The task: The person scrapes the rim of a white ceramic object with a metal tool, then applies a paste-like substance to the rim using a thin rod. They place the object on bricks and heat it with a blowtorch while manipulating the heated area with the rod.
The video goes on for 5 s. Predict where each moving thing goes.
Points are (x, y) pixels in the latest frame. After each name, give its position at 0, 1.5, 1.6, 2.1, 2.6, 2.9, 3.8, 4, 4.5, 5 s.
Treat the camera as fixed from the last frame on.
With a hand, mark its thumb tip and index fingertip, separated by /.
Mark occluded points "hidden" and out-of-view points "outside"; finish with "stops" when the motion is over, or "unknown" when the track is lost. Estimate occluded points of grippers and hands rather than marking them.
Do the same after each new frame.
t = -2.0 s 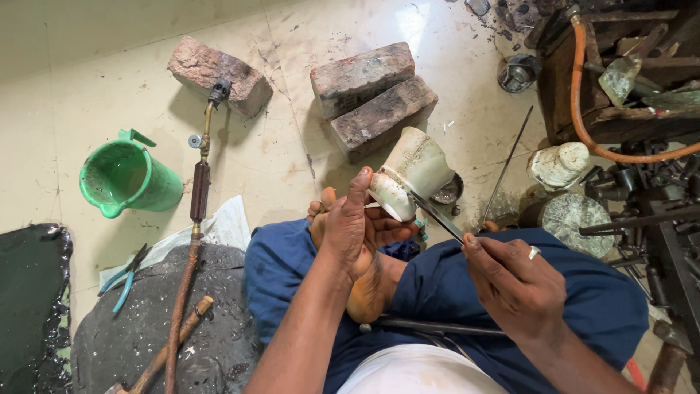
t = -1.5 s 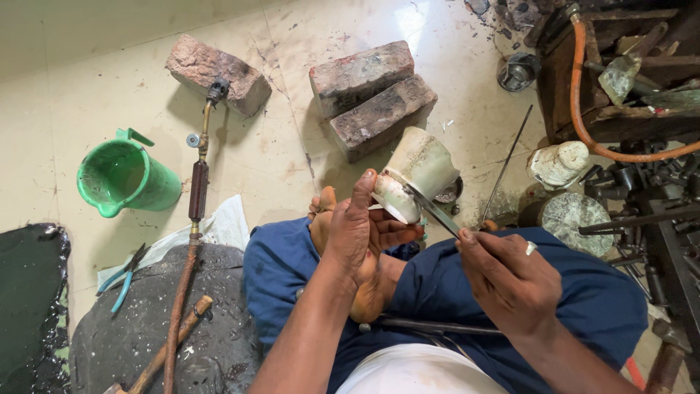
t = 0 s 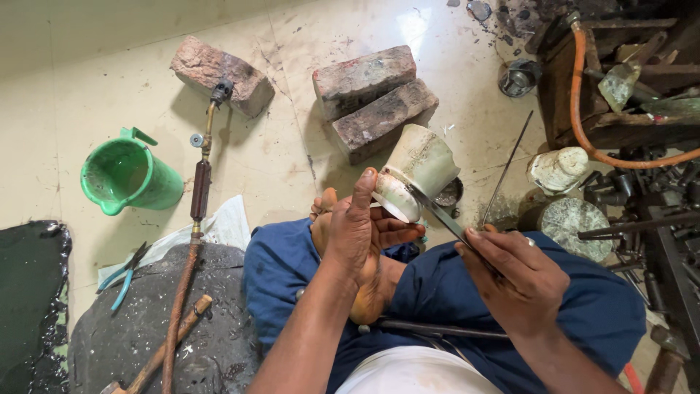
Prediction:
white vase-shaped cup: (415, 171) (460, 179) (461, 177) (412, 173) (409, 175) (410, 173) (434, 164) stops
long metal tweezers: (443, 218) (527, 154) (530, 153) (477, 204) (453, 202) (484, 204) (458, 194) (461, 200) (461, 207) (457, 204)
left hand: (365, 172)/(404, 195) (439, 184)/(439, 178) (455, 210)/(429, 170) (412, 198)/(388, 173) (412, 201)/(391, 176) (414, 198)/(392, 174) (440, 205)/(407, 158) (437, 204)/(404, 160) (430, 195)/(407, 165) (437, 198)/(413, 166)
right hand: (464, 247)/(474, 234) (493, 180)/(504, 181) (492, 176)/(505, 179) (484, 216)/(484, 202) (464, 211)/(461, 202) (505, 227)/(501, 211) (484, 224)/(480, 210) (486, 228)/(482, 214) (487, 236)/(484, 218) (479, 234)/(480, 218)

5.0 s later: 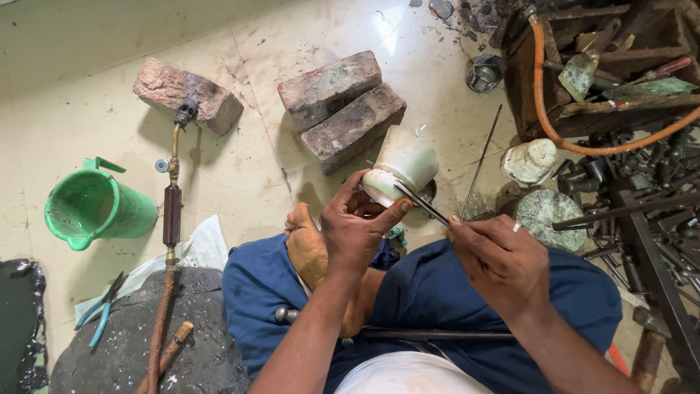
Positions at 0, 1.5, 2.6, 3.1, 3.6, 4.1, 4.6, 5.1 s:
white vase-shaped cup: (400, 165) (390, 169) (402, 175) (405, 174) (405, 175) (406, 175) (403, 181) (390, 178)
long metal tweezers: (428, 207) (429, 218) (426, 215) (432, 218) (439, 218) (438, 218) (435, 230) (433, 232)
left hand: (408, 202)/(382, 171) (378, 189)/(380, 184) (380, 191)/(392, 196) (380, 187)/(397, 195) (396, 199)/(390, 184) (404, 203)/(393, 186) (387, 193)/(392, 195) (365, 191)/(382, 198)
right hand: (452, 235)/(450, 219) (450, 240)/(449, 228) (441, 242)/(444, 230) (448, 248)/(453, 234) (457, 247)/(459, 232) (458, 250)/(459, 232) (452, 257)/(449, 244) (453, 263)/(456, 250)

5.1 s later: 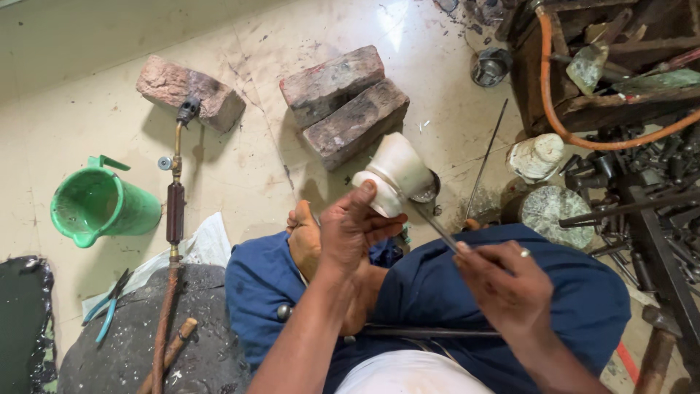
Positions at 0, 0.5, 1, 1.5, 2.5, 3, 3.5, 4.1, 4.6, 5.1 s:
white vase-shaped cup: (394, 173) (367, 182) (374, 176) (377, 175) (398, 192) (394, 186) (380, 177) (337, 144) (347, 96) (336, 101)
long metal tweezers: (437, 228) (443, 203) (453, 213) (458, 223) (418, 217) (427, 227) (448, 232) (463, 200) (456, 216) (436, 101)
left hand: (368, 186)/(386, 193) (346, 189)/(354, 177) (354, 184)/(358, 166) (363, 183)/(360, 165) (361, 184)/(387, 195) (350, 176)/(383, 189) (338, 167)/(371, 182) (336, 169)/(311, 137) (350, 117)/(329, 92) (346, 123)/(319, 104)
right hand: (458, 259)/(461, 245) (452, 215)/(452, 205) (473, 217)/(475, 218) (470, 230)/(470, 228) (448, 248)/(439, 229) (453, 258)/(446, 243) (471, 257)/(466, 239) (472, 223)/(479, 213) (465, 234)/(472, 221) (428, 103)/(429, 105)

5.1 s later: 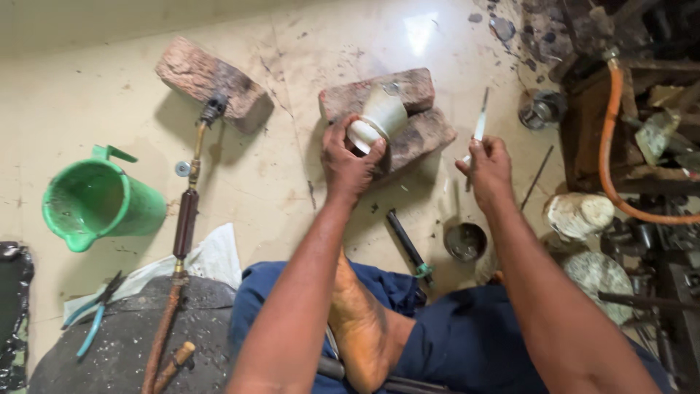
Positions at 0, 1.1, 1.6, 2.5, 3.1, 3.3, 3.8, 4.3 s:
white vase-shaped cup: (378, 118) (394, 109) (386, 110) (379, 111) stops
long metal tweezers: (479, 131) (457, 162) (462, 160) (471, 189) (483, 220) (486, 222) (490, 261) (492, 252)
left hand: (383, 142)/(356, 116) (413, 135)/(378, 121) (407, 131)/(367, 125) (409, 128)/(360, 119) (410, 129)/(358, 118) (408, 130)/(357, 118) (295, 174)/(259, 158) (269, 232)/(242, 216)
right hand: (470, 133)/(470, 134) (455, 166)/(455, 170) (461, 165)/(459, 166) (471, 196)/(468, 193) (483, 225)/(478, 220) (488, 228)/(482, 225) (512, 281)/(514, 268) (505, 268)/(508, 254)

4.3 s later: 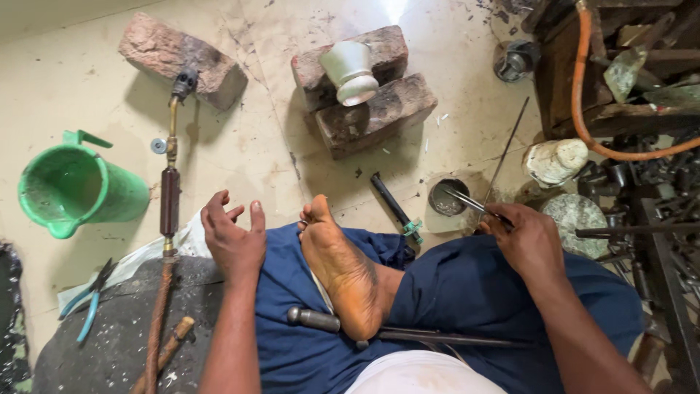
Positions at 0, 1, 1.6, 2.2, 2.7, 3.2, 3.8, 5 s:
white vase-shaped cup: (350, 72) (350, 72) (350, 72) (374, 83) (381, 72) (393, 89) (300, 59) (382, 112)
long metal tweezers: (475, 206) (426, 59) (406, 45) (431, 79) (442, 119) (437, 129) (348, 75) (440, 137)
gray brick with red edge: (349, 62) (349, 62) (365, 74) (378, 76) (417, 118) (413, 132) (413, 132) (421, 110)
soot-darkened brick: (376, 113) (373, 115) (377, 116) (371, 134) (359, 135) (347, 112) stops
left hand: (255, 206)/(225, 193) (362, 174)/(318, 118) (366, 163)/(344, 113) (325, 160)/(345, 108) (335, 93)/(354, 77) (347, 113)/(347, 58) (326, 85)/(311, 60) (397, 121)/(359, 127)
right hand: (488, 219)/(491, 206) (417, 88)/(430, 55) (416, 86)/(410, 37) (428, 126)/(438, 80) (420, 167)/(453, 138) (423, 139)/(458, 114) (350, 86)/(359, 66) (417, 151)/(446, 150)

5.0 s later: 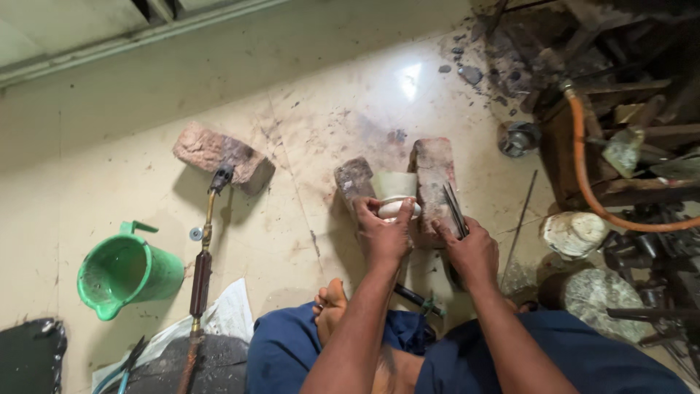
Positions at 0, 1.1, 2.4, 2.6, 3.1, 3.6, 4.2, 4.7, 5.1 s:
white vase-shaped cup: (396, 195) (412, 192) stops
long metal tweezers: (455, 211) (434, 170) (423, 163) (458, 163) (546, 298) (497, 273) (493, 276) (487, 274) (495, 276)
soot-darkened brick: (361, 197) (361, 197) (377, 193) (377, 193) (380, 204) stops
left hand: (410, 201)/(376, 206) (433, 212)/(389, 199) (419, 230)/(365, 190) (417, 233)/(366, 189) (344, 239)/(298, 202) (294, 304)/(261, 279) (298, 305)/(271, 280) stops
right hand: (433, 225)/(463, 222) (407, 193)/(429, 172) (403, 190)/(435, 163) (445, 182)/(461, 167) (564, 324)/(566, 308) (507, 300)/(513, 281) (516, 291)/(508, 281) (512, 286)/(502, 278) (520, 290)/(519, 276)

